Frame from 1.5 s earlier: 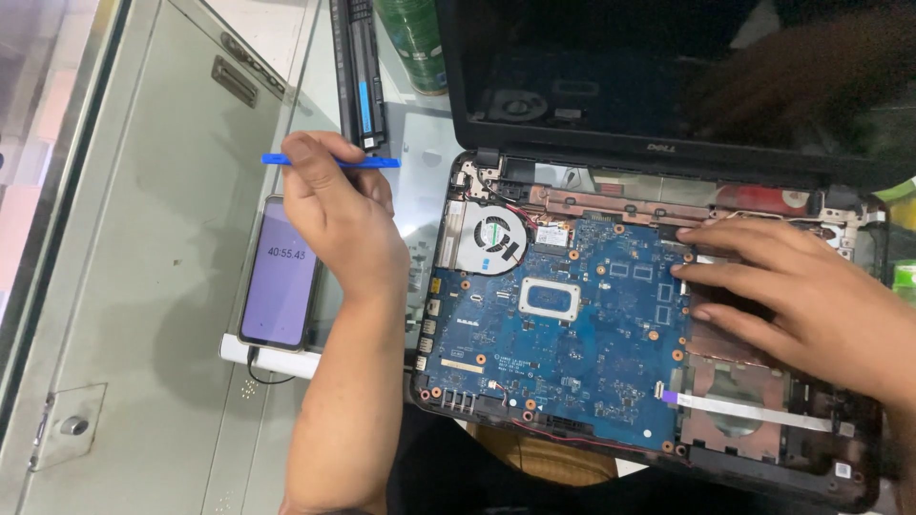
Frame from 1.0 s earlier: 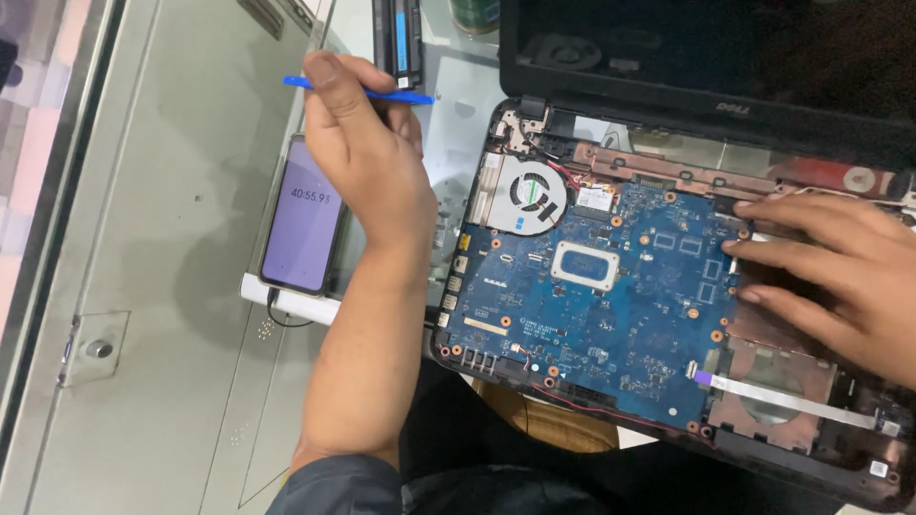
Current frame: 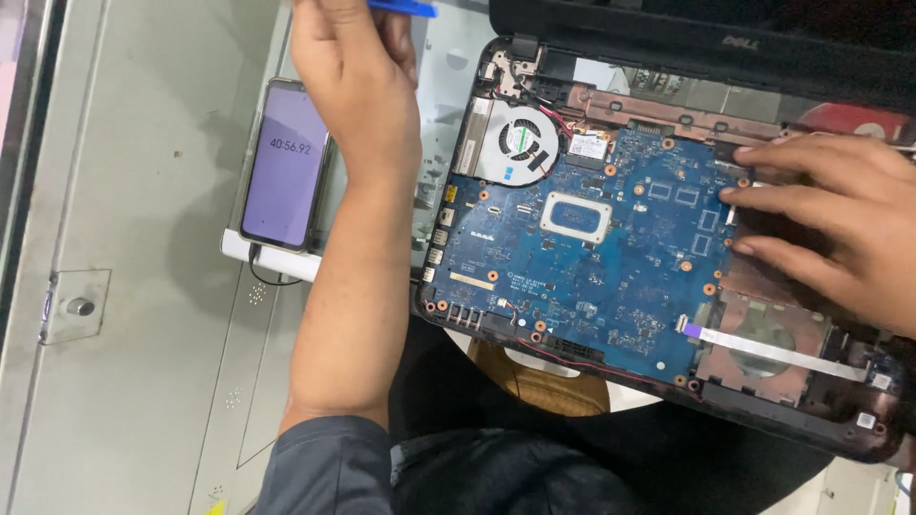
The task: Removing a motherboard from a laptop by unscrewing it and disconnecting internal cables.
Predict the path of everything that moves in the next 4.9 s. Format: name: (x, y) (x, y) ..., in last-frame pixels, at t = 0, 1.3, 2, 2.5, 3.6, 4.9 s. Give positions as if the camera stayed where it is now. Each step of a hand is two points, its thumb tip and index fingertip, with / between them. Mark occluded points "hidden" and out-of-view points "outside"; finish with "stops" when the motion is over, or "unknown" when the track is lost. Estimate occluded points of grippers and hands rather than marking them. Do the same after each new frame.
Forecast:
blue plastic pry tool: (386, 4) (468, 309) (405, 259) (380, 155) (371, 172) (371, 172)
black screwdriver with yellow cap: hidden (456, 249) (456, 249) (456, 249) (444, 326) (466, 308)
left hand: outside/(379, 8) (496, 310)/(486, 306) (430, 261)/(447, 253) (410, 202)/(399, 179) (440, 309)/(454, 299) (456, 308)/(465, 302)
right hand: (745, 249)/(726, 191) (733, 252)/(716, 190) (733, 252)/(713, 189) (736, 249)/(717, 183) (549, 320)/(525, 279) (547, 337)/(508, 305)

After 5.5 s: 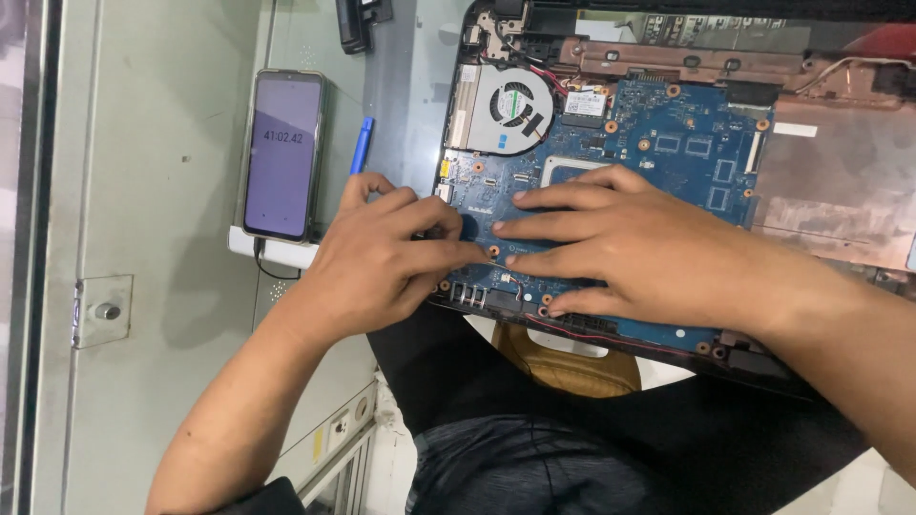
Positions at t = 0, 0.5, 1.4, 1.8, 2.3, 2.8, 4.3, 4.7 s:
black screwdriver with yellow cap: (437, 243) (435, 232) (422, 259) (455, 290) (453, 292) (352, 300) (282, 197) (351, 233)
left hand: (452, 250)/(484, 254) (461, 248)/(485, 259) (448, 271)/(474, 270) (447, 288)/(474, 281) (454, 285)/(479, 280) (369, 292)/(388, 272) (307, 224)/(297, 183) (355, 239)/(346, 211)
right hand: (553, 313)/(507, 268) (552, 313)/(503, 274) (553, 312)/(505, 273) (552, 311)/(505, 274) (551, 311)/(507, 280) (549, 308)/(494, 277) (696, 136)/(653, 127) (700, 137)/(652, 136)

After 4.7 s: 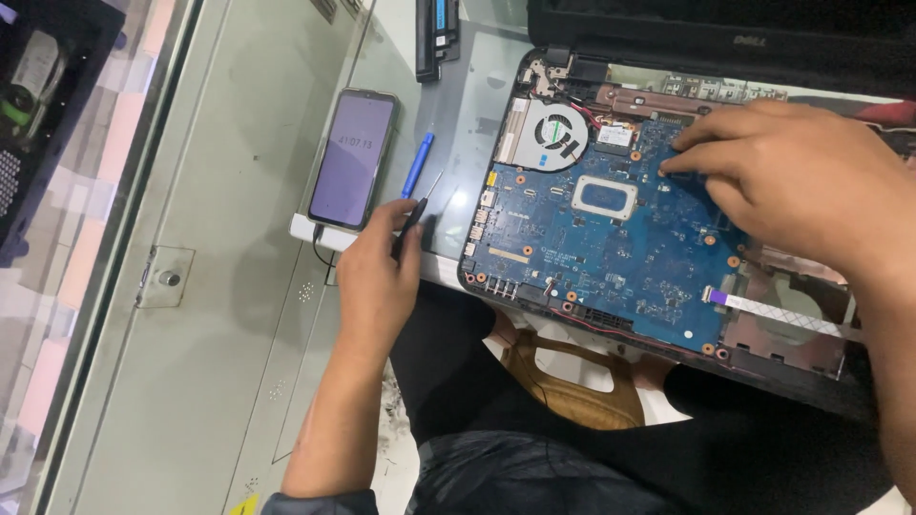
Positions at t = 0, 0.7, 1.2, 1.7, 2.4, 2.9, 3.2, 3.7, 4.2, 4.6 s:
black screwdriver with yellow cap: (411, 222) (437, 118) outside (624, 27) (718, 34) (710, 30) (721, 34) (741, 86) (725, 67) hidden
left hand: (412, 228)/(407, 205) (463, 136)/(447, 99) outside (643, 30)/(624, 62) (727, 22)/(725, 12) (717, 23)/(719, 15) (731, 30)/(734, 22) (728, 103)/(727, 85) (723, 94)/(718, 83) (677, 106)/(681, 126)
right hand: (714, 171)/(672, 169) (840, 132)/(785, 131) (808, 142)/(789, 135) (798, 155)/(781, 136) (748, 167)/(704, 142) (756, 160)/(707, 148) (756, 162)/(707, 146) (768, 160)/(714, 148) (734, 133)/(717, 111) (714, 127)/(728, 144)

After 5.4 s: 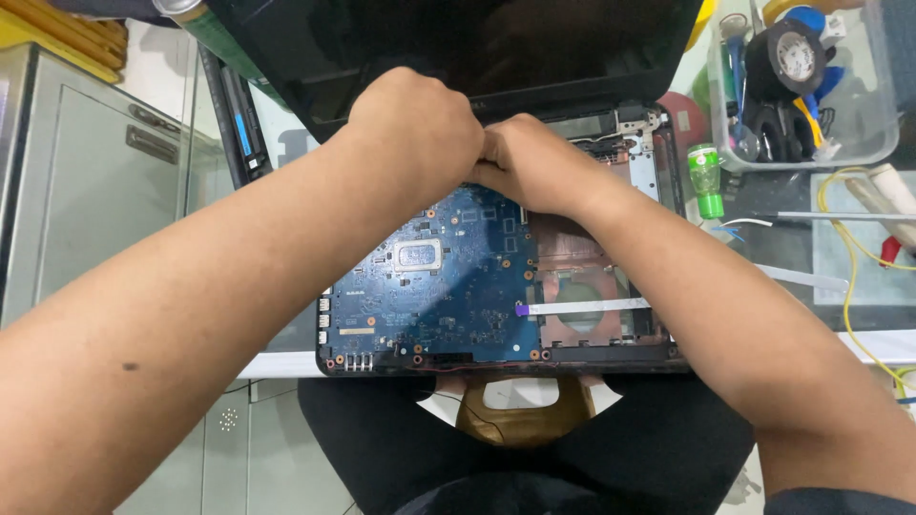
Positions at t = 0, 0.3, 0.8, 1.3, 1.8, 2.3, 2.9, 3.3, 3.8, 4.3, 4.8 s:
black screwdriver with yellow cap: hidden hidden hidden hidden hidden hidden hidden (445, 123) (435, 116) (428, 111) (437, 113)
left hand: (437, 170)/(433, 176) (433, 160)/(416, 178) (430, 161)/(413, 183) (446, 152)/(438, 157) (449, 145)/(432, 152) (442, 143)/(435, 145) (483, 137)/(422, 138) (467, 126)/(437, 125) (440, 122)/(439, 105) (431, 116)/(442, 97) (442, 118)/(434, 101)
right hand: (456, 172)/(473, 178) (465, 176)/(463, 178) (455, 177)/(447, 177) (454, 167)/(446, 165) (452, 170)/(450, 167) (448, 172)/(438, 159) (446, 165)/(458, 154) (453, 164)/(446, 153) (459, 156)/(450, 157) (455, 154)/(449, 153) (452, 165)/(437, 145)

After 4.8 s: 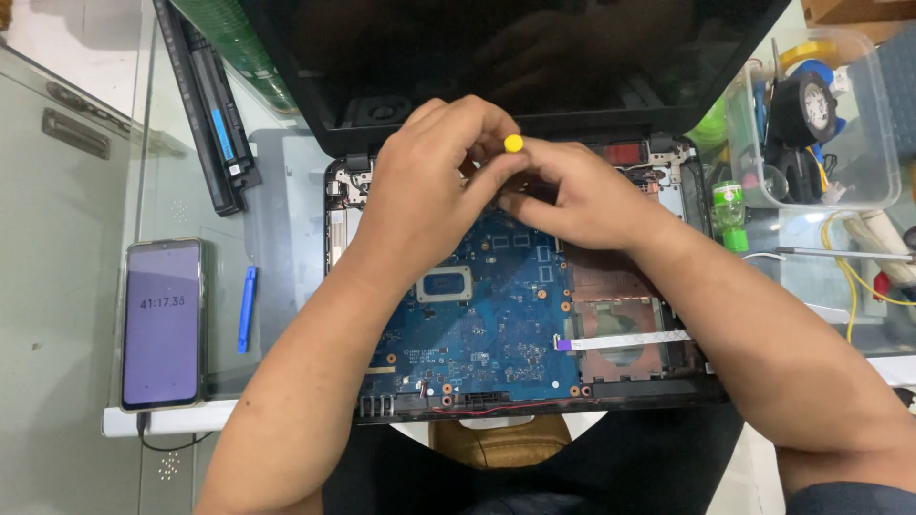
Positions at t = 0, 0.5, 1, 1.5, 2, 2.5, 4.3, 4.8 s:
black screwdriver with yellow cap: (511, 150) (505, 159) (516, 144) (540, 117) (532, 129) (533, 128) (574, 148) (566, 119)
left hand: (514, 155)/(512, 137) (531, 165)/(501, 158) (455, 143)/(483, 127) (489, 201)/(491, 207) (255, 224)/(266, 227) (238, 258)/(281, 245) unknown
right hand: (502, 200)/(485, 178) (495, 200)/(498, 183) (514, 170)/(498, 162) (536, 145)/(514, 120) (527, 152)/(508, 128) (530, 154)/(504, 133) (567, 128)/(557, 135) (562, 123)/(557, 106)

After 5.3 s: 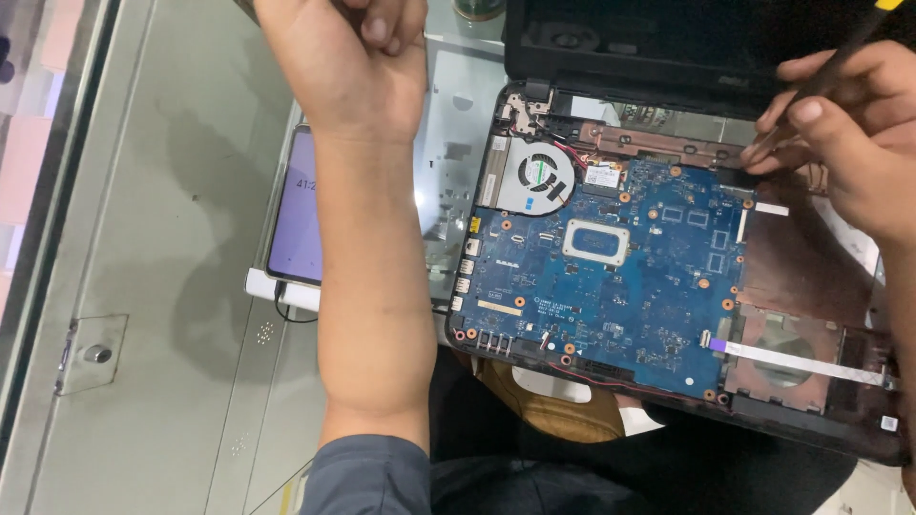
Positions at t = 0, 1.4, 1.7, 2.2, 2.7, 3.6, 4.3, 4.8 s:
black screwdriver with yellow cap: (819, 83) (821, 75) (833, 63) (836, 60) (850, 63) hidden hidden hidden
right hand: (797, 103)/(793, 72) (798, 102)/(792, 82) (817, 82)/(812, 69) (817, 84)/(815, 81) (837, 77)/(830, 70) (799, 60)/(828, 134) (799, 52)/(792, 77) (794, 53)/(787, 77)

